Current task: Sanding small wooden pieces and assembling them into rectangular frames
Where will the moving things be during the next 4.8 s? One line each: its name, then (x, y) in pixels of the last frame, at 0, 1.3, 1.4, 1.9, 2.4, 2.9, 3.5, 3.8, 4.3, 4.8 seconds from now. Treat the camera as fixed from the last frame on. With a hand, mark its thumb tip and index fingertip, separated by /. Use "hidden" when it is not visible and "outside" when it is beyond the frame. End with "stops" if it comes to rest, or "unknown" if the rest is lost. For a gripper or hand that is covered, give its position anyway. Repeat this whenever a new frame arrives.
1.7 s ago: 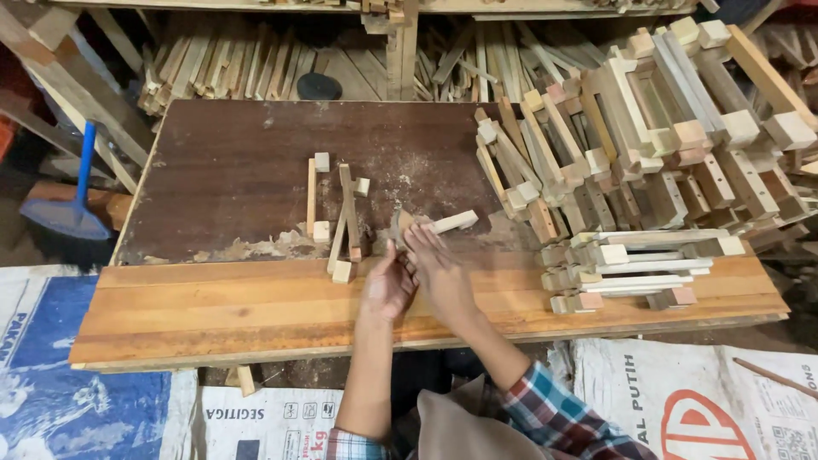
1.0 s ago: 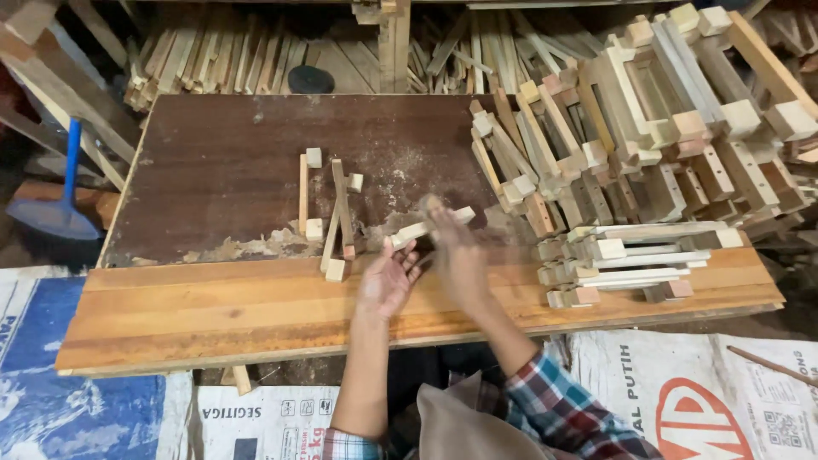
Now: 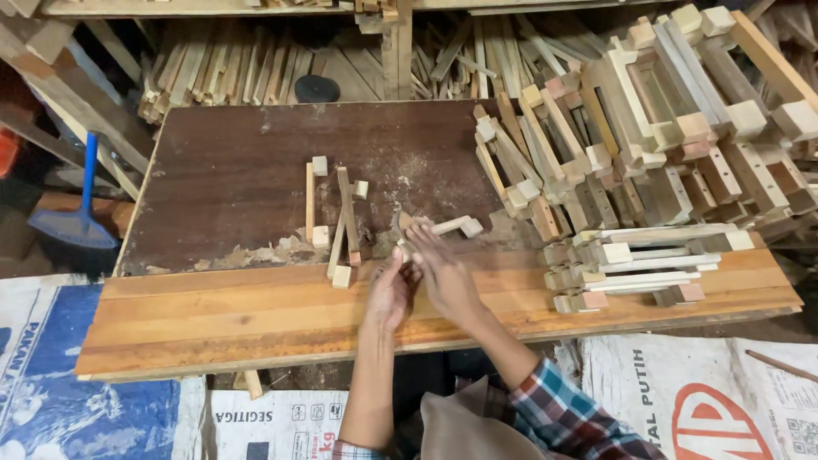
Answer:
brown sandpaper with holes: (408, 226) (421, 227) (422, 225) (465, 217) (417, 230) (457, 215) (457, 213) (433, 215) (450, 218) (426, 228)
left hand: (399, 247)/(411, 249) (412, 240)/(419, 242) (411, 243)/(415, 245) (415, 252)/(416, 254) (411, 248)/(415, 253) (411, 251)/(413, 257) (426, 252)/(419, 227) (411, 241)/(407, 230) stops
right hand: (415, 259)/(406, 235) (427, 256)/(425, 232) (430, 253)/(421, 234) (463, 237)/(465, 220) (419, 261)/(416, 244) (457, 236)/(456, 217) (461, 226)/(458, 217) (435, 235)/(430, 219) (456, 241)/(451, 220) (431, 255)/(424, 238)

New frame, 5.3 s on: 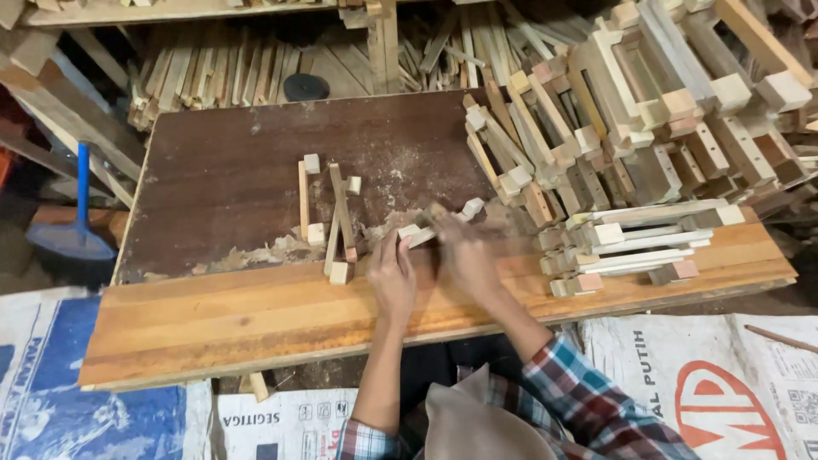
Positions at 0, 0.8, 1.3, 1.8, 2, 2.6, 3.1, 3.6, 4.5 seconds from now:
brown sandpaper with holes: (438, 215) (535, 235) (720, 221) outside (816, 103) outside (512, 249) (378, 239) (432, 246)
pale wooden stick with end blocks: (440, 226) (467, 230) (721, 104) outside outside (783, 5) (727, 42) stops
dark wooden stick with reddish end blocks: (343, 212) (343, 212) (343, 212) (343, 212) (343, 212) (343, 212) (343, 212) (343, 212) (444, 220)
pale wooden stick with end blocks: (335, 230) (335, 230) (335, 230) (335, 230) (335, 230) (335, 230) (335, 230) (341, 225) (359, 230)
left hand: (407, 240)/(399, 229) (396, 228)/(397, 217) (578, 62)/(590, 49) outside outside/(690, 2) outside (434, 223)/(440, 214) (360, 264)/(336, 247) (413, 258)/(401, 239)
right hand: (436, 236)/(431, 219) (565, 230)/(538, 223) (770, 236)/(755, 199) outside outside outside (539, 246)/(518, 231) (390, 222)/(379, 223) (449, 231)/(436, 230)

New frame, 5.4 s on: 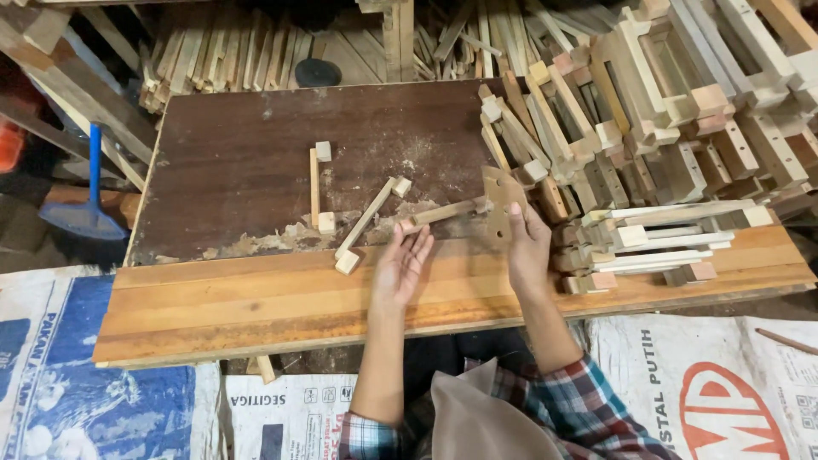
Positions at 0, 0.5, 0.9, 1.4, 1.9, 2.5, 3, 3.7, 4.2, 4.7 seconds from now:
brown sandpaper with holes: (504, 208) (463, 198) (451, 200) (406, 213) (433, 205) (454, 197) (489, 204) (481, 203) (424, 224) (492, 201)
dark wooden stick with reddish end blocks: (445, 213) (442, 216) (447, 216) (453, 215) (447, 218) (449, 212) (461, 230) stops
left hand: (394, 228)/(406, 225) (397, 229)/(406, 226) (397, 230)/(406, 225) (400, 222)/(409, 218) (399, 229)/(407, 227) (399, 230)/(406, 227) (418, 236)/(423, 215) (415, 234)/(421, 229) (416, 235)/(417, 236) (437, 231)/(425, 216)
right hand: (508, 202)/(503, 189) (462, 227)/(455, 199) (452, 232)/(449, 205) (409, 249)/(403, 221) (439, 240)/(430, 220) (456, 225)/(450, 205) (492, 227)/(486, 201) (481, 229)/(481, 210) (433, 264)/(422, 238) (488, 223)/(484, 210)

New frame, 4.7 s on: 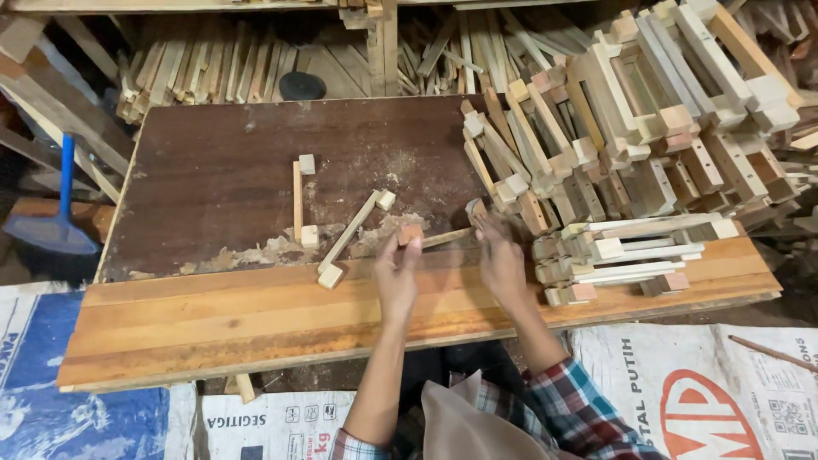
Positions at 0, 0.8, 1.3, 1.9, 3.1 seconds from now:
brown sandpaper with holes: (478, 213) (442, 232) (459, 222) (458, 221) (414, 230)
left hand: (424, 243)/(412, 228) (425, 256)/(418, 237) (425, 256)/(419, 237) (421, 252)/(416, 233) (424, 265)/(401, 243)
right hand: (474, 235)/(471, 222) (441, 258)/(433, 242) (467, 247)/(462, 234) (438, 257)/(433, 245) (426, 260)/(415, 243)

